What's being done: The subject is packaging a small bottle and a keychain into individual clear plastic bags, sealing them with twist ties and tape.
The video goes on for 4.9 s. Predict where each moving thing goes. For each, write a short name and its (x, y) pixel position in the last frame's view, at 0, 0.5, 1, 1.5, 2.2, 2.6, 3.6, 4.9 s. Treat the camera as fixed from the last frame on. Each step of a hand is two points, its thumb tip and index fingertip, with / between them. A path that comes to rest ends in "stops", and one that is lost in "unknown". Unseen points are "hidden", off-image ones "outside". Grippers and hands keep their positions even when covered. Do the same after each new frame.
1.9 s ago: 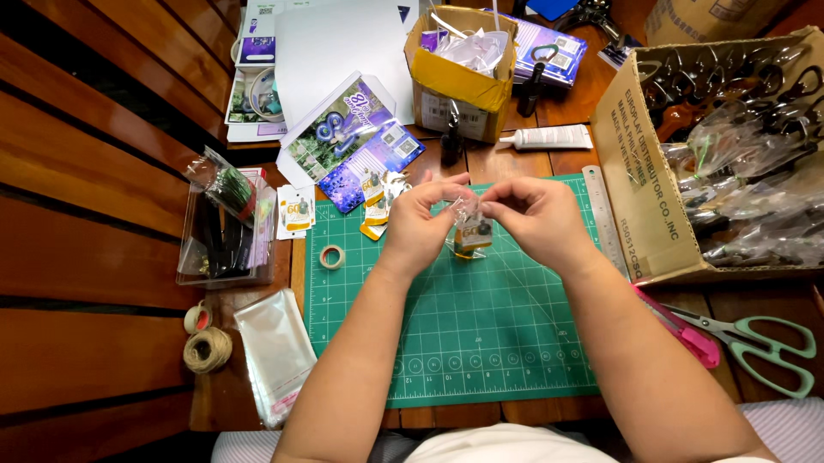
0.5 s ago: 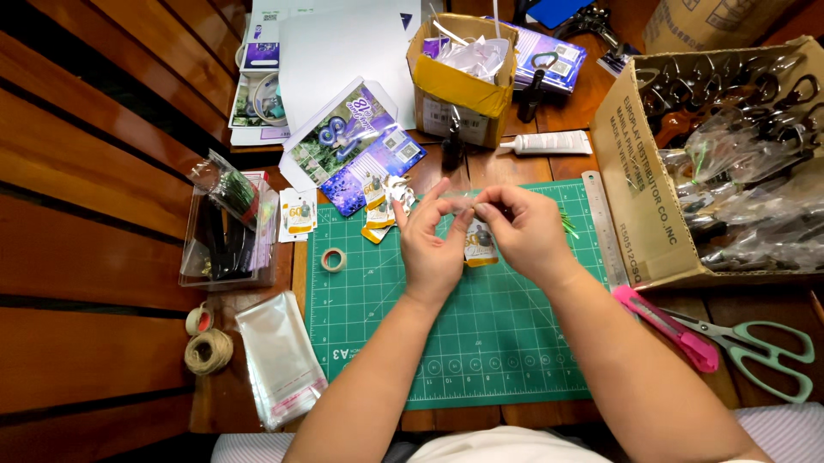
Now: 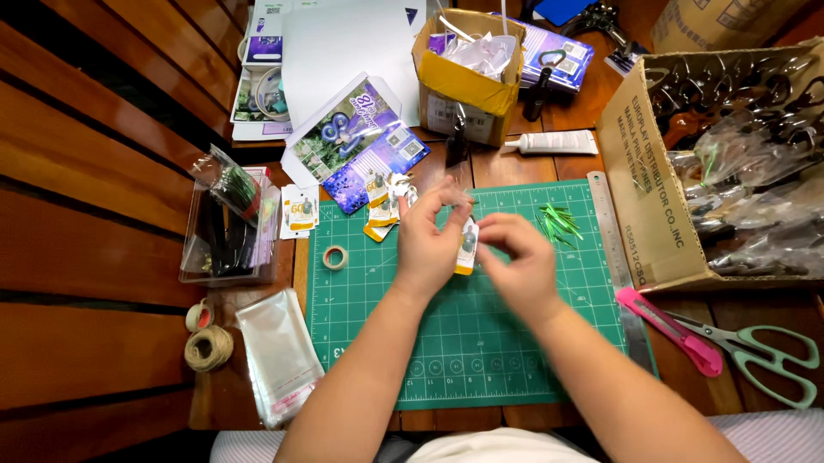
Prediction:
right hand: (471, 243)/(476, 237) (475, 248)/(469, 242) (466, 247)/(465, 256) (468, 208)/(468, 205) (471, 204)/(474, 211) (475, 205)/(469, 212) (482, 214)/(484, 217) (468, 212)/(471, 216)

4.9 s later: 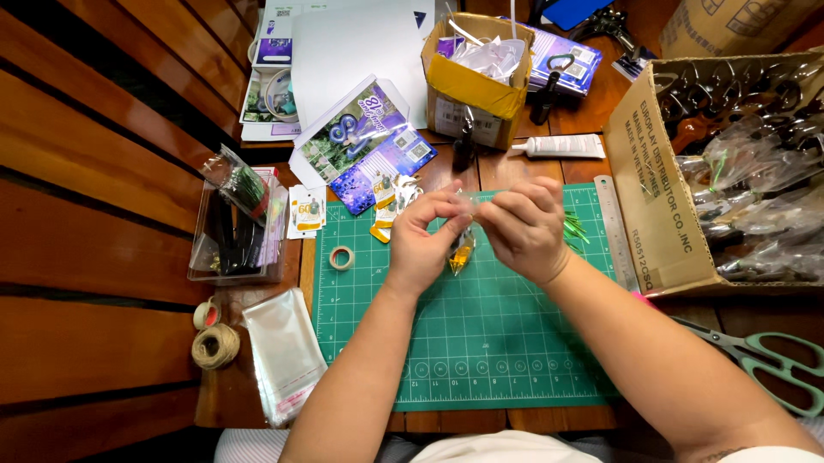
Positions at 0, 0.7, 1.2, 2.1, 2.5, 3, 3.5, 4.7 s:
right hand: (476, 214)/(479, 218) (478, 222)/(491, 228) (482, 211)/(482, 216) (476, 219)/(476, 223) (477, 215)/(478, 210) (474, 215)/(478, 217) (474, 229)/(478, 200) (479, 212)/(479, 221)

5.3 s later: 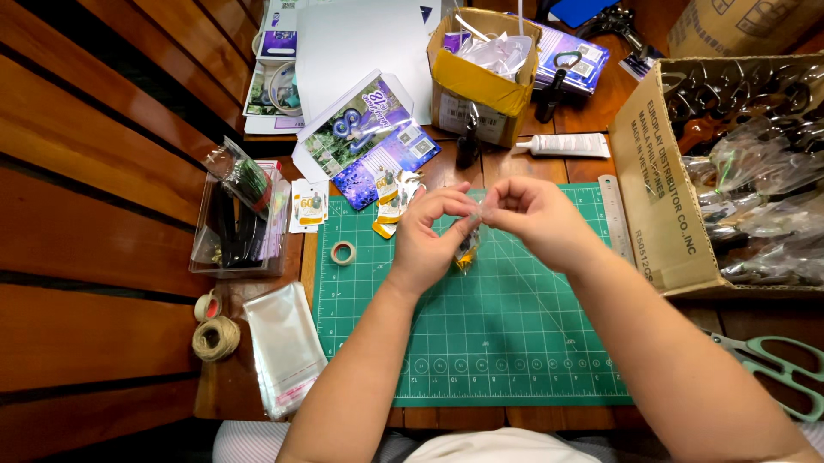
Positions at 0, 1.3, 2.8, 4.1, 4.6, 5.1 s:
right hand: (484, 216)/(487, 204) (489, 217)/(497, 225) (486, 217)/(488, 204) (480, 218)/(488, 213) (469, 214)/(469, 209) (475, 215)/(473, 213)

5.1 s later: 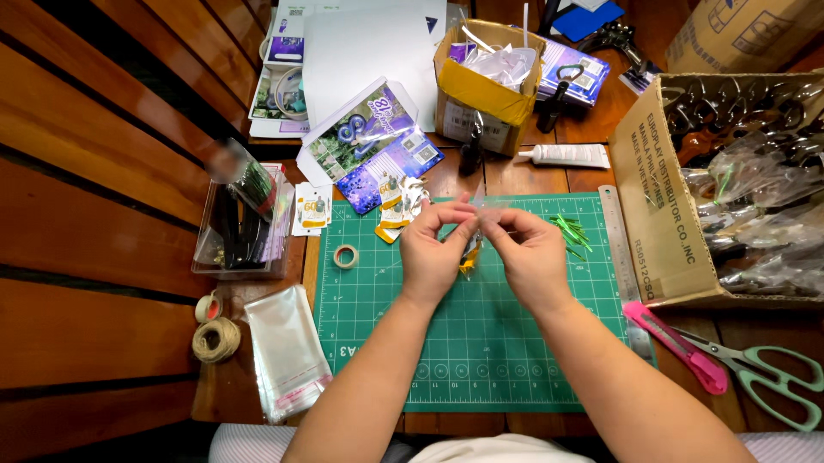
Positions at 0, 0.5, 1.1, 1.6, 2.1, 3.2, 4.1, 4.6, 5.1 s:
small bottle in clear plastic bag with tag: (471, 250) (478, 237) (465, 250) (465, 248) (465, 248) (466, 246) (466, 251) (492, 248) (483, 237)
left hand: (480, 218)/(473, 222) (483, 228)/(484, 224) (479, 245)/(481, 232) (482, 251)/(480, 225) (481, 245)/(483, 227) (488, 249)/(474, 224) (499, 264)/(464, 246) (496, 293)/(456, 203) (506, 254)/(486, 243)
right hand: (479, 221)/(478, 219) (485, 220)/(487, 220) (480, 233)/(484, 225) (482, 230)/(488, 222) (485, 229)/(487, 224) (479, 227)/(480, 204) (477, 229)/(479, 205) (496, 230)/(494, 198) (494, 249)/(494, 217)

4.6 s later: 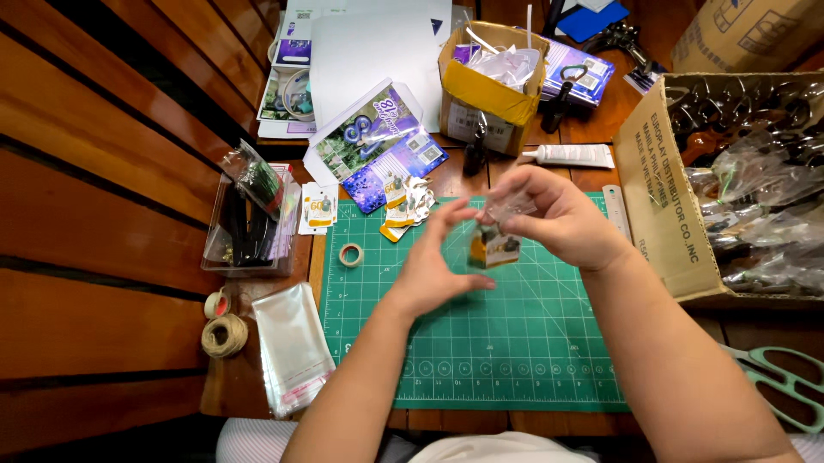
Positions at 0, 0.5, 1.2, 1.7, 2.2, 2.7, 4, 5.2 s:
small roll of clear tape: (352, 255) (352, 255) (352, 255) (352, 255) (352, 255) (352, 255) (513, 301) (564, 267)
left hand: (498, 288)/(458, 199) (508, 250)/(488, 239) (495, 220)/(500, 215) (485, 261)/(477, 227) (473, 243)/(473, 240) (462, 241)/(464, 236) (510, 317)/(507, 311) (573, 282)/(563, 284)
right hand: (496, 224)/(494, 193) (496, 245)/(496, 213) (501, 239)/(503, 220) (512, 246)/(511, 224) (502, 237)/(498, 231) (505, 242)/(499, 233) (564, 291)/(557, 276) (573, 255)/(571, 255)

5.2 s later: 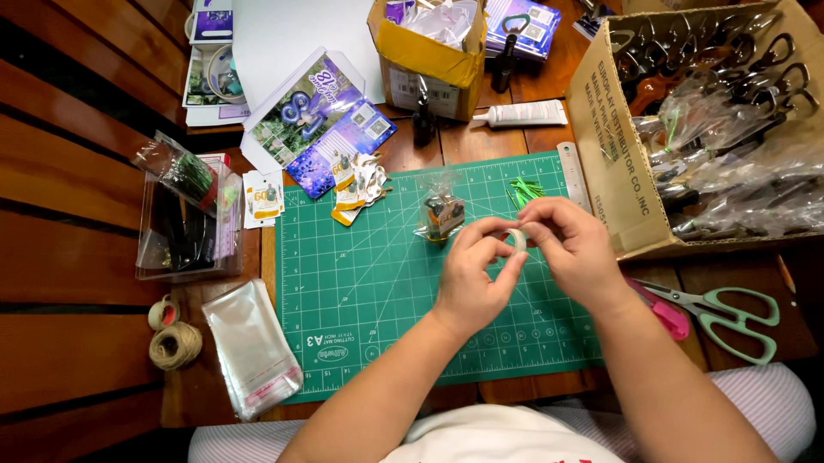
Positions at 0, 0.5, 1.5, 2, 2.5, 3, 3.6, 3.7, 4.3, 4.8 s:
small roll of clear tape: (515, 240) (521, 252) (509, 256) (508, 260) (510, 262) (507, 260) (499, 265) (496, 267) (487, 274) (484, 273)
scissors with pale green handles: (709, 309) (709, 309) (709, 309) (709, 307) (706, 311) (708, 308) (763, 381) (708, 382) (579, 314) (576, 307)
left hand: (524, 256)/(514, 259) (529, 262)/(520, 268) (525, 265)/(514, 229) (520, 269)/(511, 236) (522, 277)/(518, 241) (519, 275)/(516, 240) (512, 279)/(514, 244) (509, 281)/(513, 249) (500, 284)/(504, 259) (498, 286)/(501, 254)
right hand: (524, 226)/(522, 227) (528, 217)/(527, 222) (547, 244)/(556, 215) (682, 330)/(684, 308) (733, 329)/(723, 290) (730, 331)/(721, 277) (739, 394)/(717, 324) (692, 404)/(663, 338) (570, 341)/(546, 296) (567, 332)/(541, 289)

